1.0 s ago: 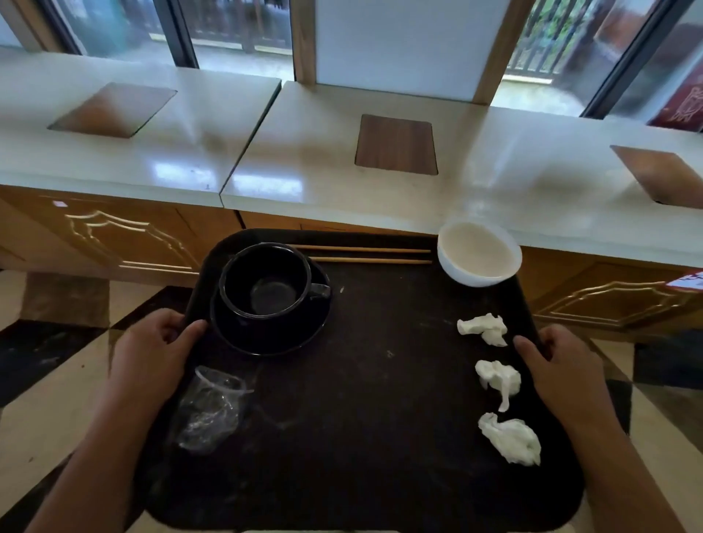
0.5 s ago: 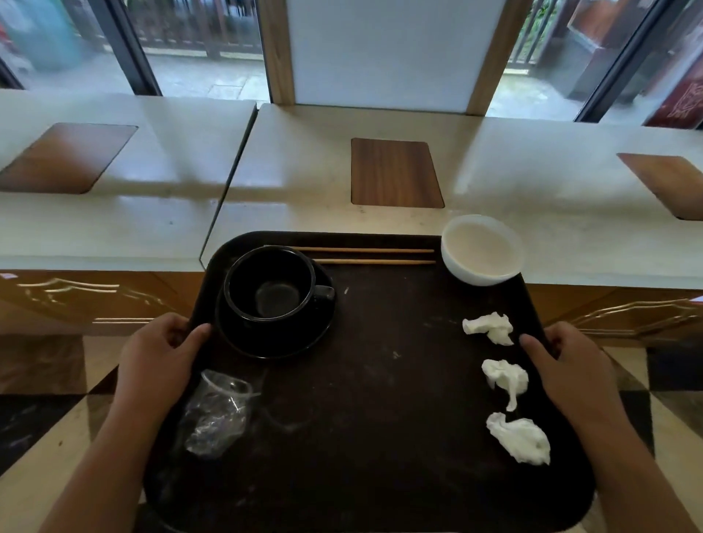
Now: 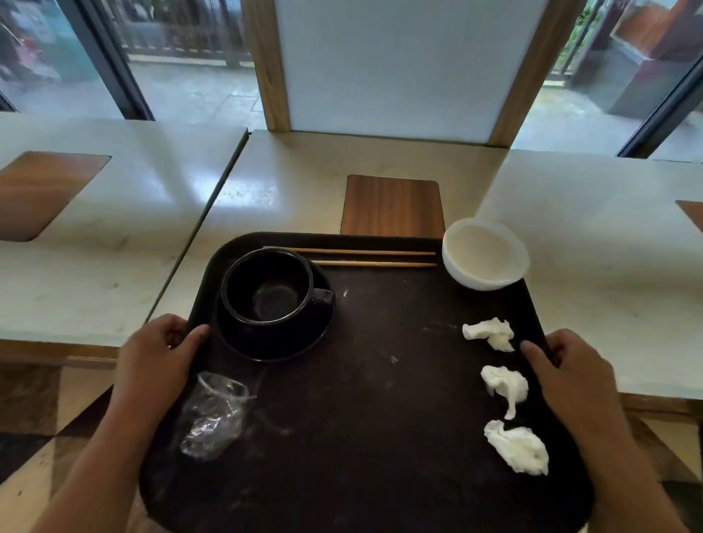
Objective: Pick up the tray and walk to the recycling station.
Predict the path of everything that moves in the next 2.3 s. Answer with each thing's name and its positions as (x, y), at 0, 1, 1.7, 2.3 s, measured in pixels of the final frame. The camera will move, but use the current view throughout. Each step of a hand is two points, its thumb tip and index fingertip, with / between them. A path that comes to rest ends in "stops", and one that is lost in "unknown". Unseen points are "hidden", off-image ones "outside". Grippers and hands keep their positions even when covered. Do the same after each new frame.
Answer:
dark serving tray with dishes: (370, 379) (397, 272) (389, 287) (390, 287)
left hand: (209, 325)/(200, 335) (287, 249)/(281, 257) (292, 267)/(284, 274) (295, 262)/(288, 269)
right hand: (523, 342)/(536, 357) (497, 260)/(505, 267) (481, 279)/(489, 287) (480, 275)/(488, 286)

